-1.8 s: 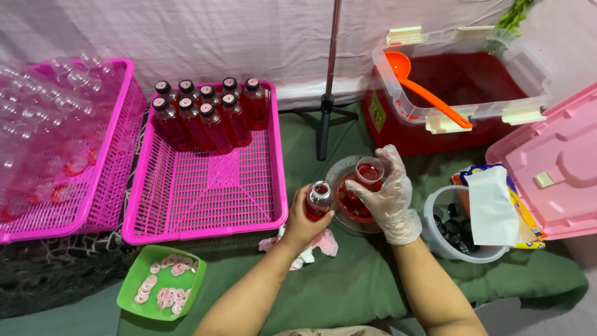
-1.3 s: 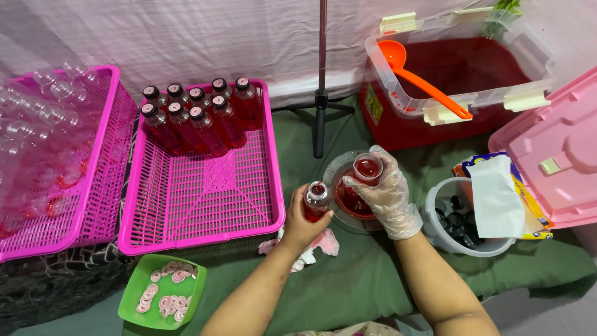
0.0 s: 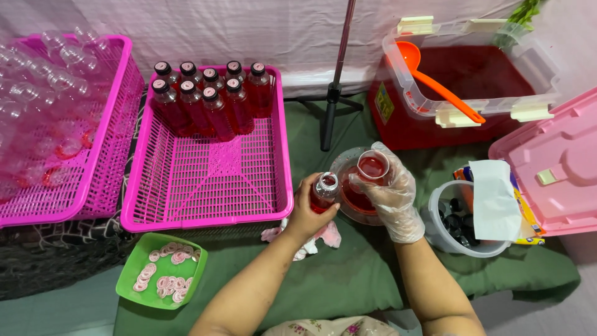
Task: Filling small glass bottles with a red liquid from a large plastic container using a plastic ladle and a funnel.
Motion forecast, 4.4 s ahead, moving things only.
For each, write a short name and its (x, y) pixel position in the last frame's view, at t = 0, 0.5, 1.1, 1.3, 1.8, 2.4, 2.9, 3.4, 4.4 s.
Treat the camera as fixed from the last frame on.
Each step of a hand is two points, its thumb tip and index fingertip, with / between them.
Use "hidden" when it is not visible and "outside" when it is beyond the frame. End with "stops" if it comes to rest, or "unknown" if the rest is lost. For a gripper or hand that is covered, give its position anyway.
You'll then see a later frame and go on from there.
plastic measuring cylinder with funnel mouth: (370, 172) (366, 172) (353, 171) stops
right hand: (349, 180)/(375, 150) (347, 178)/(366, 151) (338, 180)/(348, 161) (340, 178)/(347, 159) (338, 172)/(350, 151) (332, 172)/(358, 142) (362, 181)/(352, 141) (346, 173)/(354, 142) (338, 177)/(345, 145)

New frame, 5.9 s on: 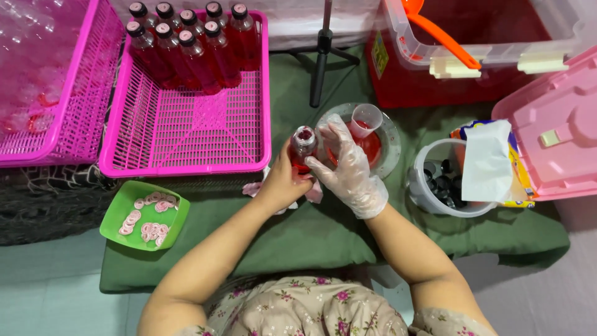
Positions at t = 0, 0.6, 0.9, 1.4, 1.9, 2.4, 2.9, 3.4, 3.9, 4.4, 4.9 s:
crumpled pink-stained tissue: (285, 194) (285, 194) (285, 194) (285, 194) (285, 194) (285, 194) (285, 194) (285, 194) (285, 194) (282, 187) (293, 185)
left hand: (319, 182)/(297, 134) (312, 206)/(291, 159) (309, 204)/(293, 160) (320, 185)/(297, 143) (324, 162)/(296, 130) (323, 162)/(303, 134) (317, 166)/(299, 134) (318, 174)/(299, 133) (248, 240)/(243, 200) (271, 217)/(268, 198) (280, 188)/(283, 189)
right hand: (308, 164)/(332, 122) (462, 161)/(460, 150) (437, 170)/(434, 165) (404, 151)/(436, 141) (303, 147)/(295, 128) (298, 153)/(285, 134) (290, 154)/(299, 123) (277, 168)/(310, 125) (280, 167)/(298, 135) (287, 164)/(288, 141) (282, 162)/(294, 134)

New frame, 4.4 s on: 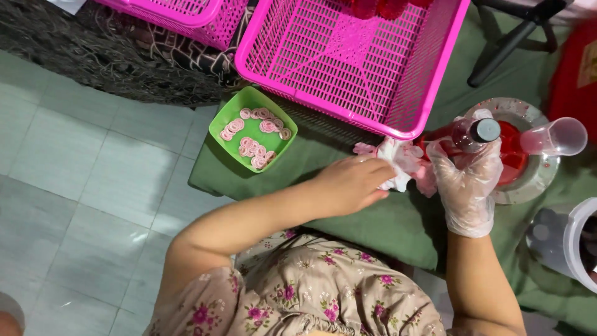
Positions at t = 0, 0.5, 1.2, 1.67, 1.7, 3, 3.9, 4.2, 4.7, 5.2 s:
clear bottle of red liquid: (462, 136) (464, 136) (461, 134) (462, 130) (463, 131) (450, 136) stops
black bottle cap: (486, 130) (489, 131) (488, 128) (483, 124) (483, 123) (468, 127) (466, 127) (465, 127) (467, 125) (470, 125)
left hand: (383, 193)/(392, 173) (392, 162)/(394, 164) (260, 131)/(261, 118) (273, 132)/(272, 126) (273, 132)/(272, 124) (266, 115)/(261, 110) (265, 123)/(265, 123) (266, 125)/(269, 123) (265, 123)/(271, 114) (261, 122)/(267, 128)
right hand: (438, 148)/(463, 125) (431, 142)/(469, 118) (432, 144)/(467, 118) (432, 148)/(475, 107) (432, 149)/(477, 105) (421, 148)/(469, 111) stops

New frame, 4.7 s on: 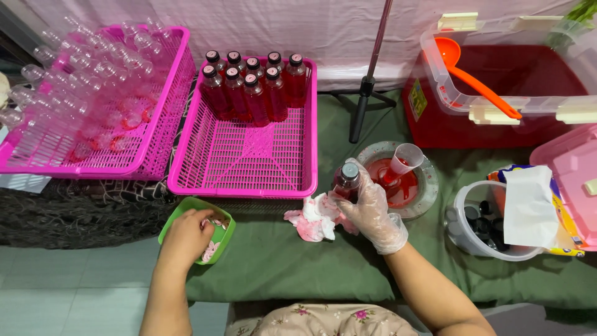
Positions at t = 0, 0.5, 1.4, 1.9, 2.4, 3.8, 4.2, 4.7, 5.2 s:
round pink sticker: hidden hidden (292, 167) hidden hidden (357, 174) (353, 170) stops
left hand: (207, 225)/(213, 216) (204, 225)/(212, 228) (288, 173)/(294, 169) (352, 173)/(354, 169) (355, 175)/(357, 172) (358, 179)/(356, 171) (359, 175)/(349, 178) (358, 176)/(354, 175) (353, 177)/(352, 178)

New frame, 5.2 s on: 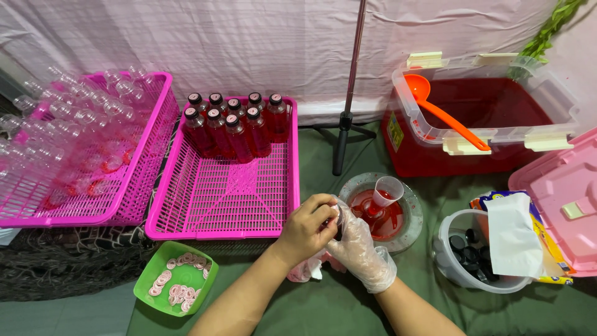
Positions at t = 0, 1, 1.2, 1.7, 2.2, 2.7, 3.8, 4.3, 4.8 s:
clear bottle of red liquid: (336, 225) (335, 227) (332, 224) (334, 227) (331, 221) (334, 225) (250, 193) (268, 153) (263, 143)
black bottle cap: (336, 214) (333, 213) (331, 213) (333, 214) (332, 213) (333, 218) (242, 187) (266, 135) (260, 123)
round pink sticker: (334, 208) (333, 207) (332, 209) (334, 206) (332, 211) (333, 216) (241, 186) (265, 133) (260, 122)
left hand: (336, 217)/(335, 218) (337, 219)/(337, 215) (339, 219)/(334, 213) (338, 219)/(339, 211) (345, 228)/(336, 185) (344, 240)/(335, 201) (252, 203)/(242, 178) (261, 193)/(235, 164) (265, 194)/(241, 165)
right hand: (315, 233)/(323, 214) (314, 236)/(322, 218) (317, 238)/(323, 218) (319, 237)/(323, 218) (316, 235)/(323, 213) (314, 236)/(324, 213) (223, 208)/(230, 186) (252, 151)/(264, 132) (246, 157)/(264, 124)

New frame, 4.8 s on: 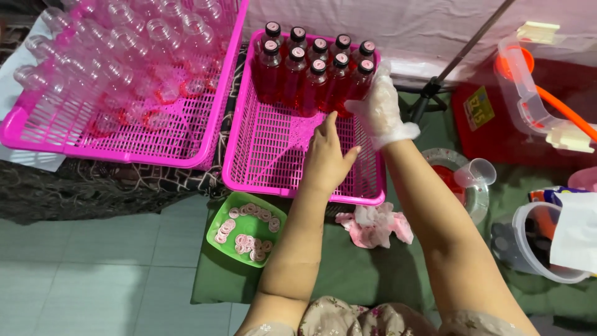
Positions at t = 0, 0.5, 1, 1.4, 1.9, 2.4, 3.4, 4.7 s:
crumpled pink-stained tissue: (374, 226) (374, 226) (374, 226) (369, 206) (353, 216) (365, 218) stops
empty clear bottle: hidden hidden hidden hidden hidden hidden (103, 79) (445, 173)
left hand: (357, 150)/(334, 113) (356, 159)/(339, 121) (450, 220)/(433, 218) (413, 254)/(395, 247) (353, 255)/(349, 253) (198, 142)/(186, 126) (133, 104)/(107, 73) (459, 179)/(431, 147)
right hand: (339, 104)/(369, 68) (403, 216)/(403, 204) (404, 228)/(406, 223) (399, 235)/(399, 230) (391, 258)/(380, 252) (238, 171)/(241, 129) (127, 117)/(98, 49) (433, 196)/(466, 165)

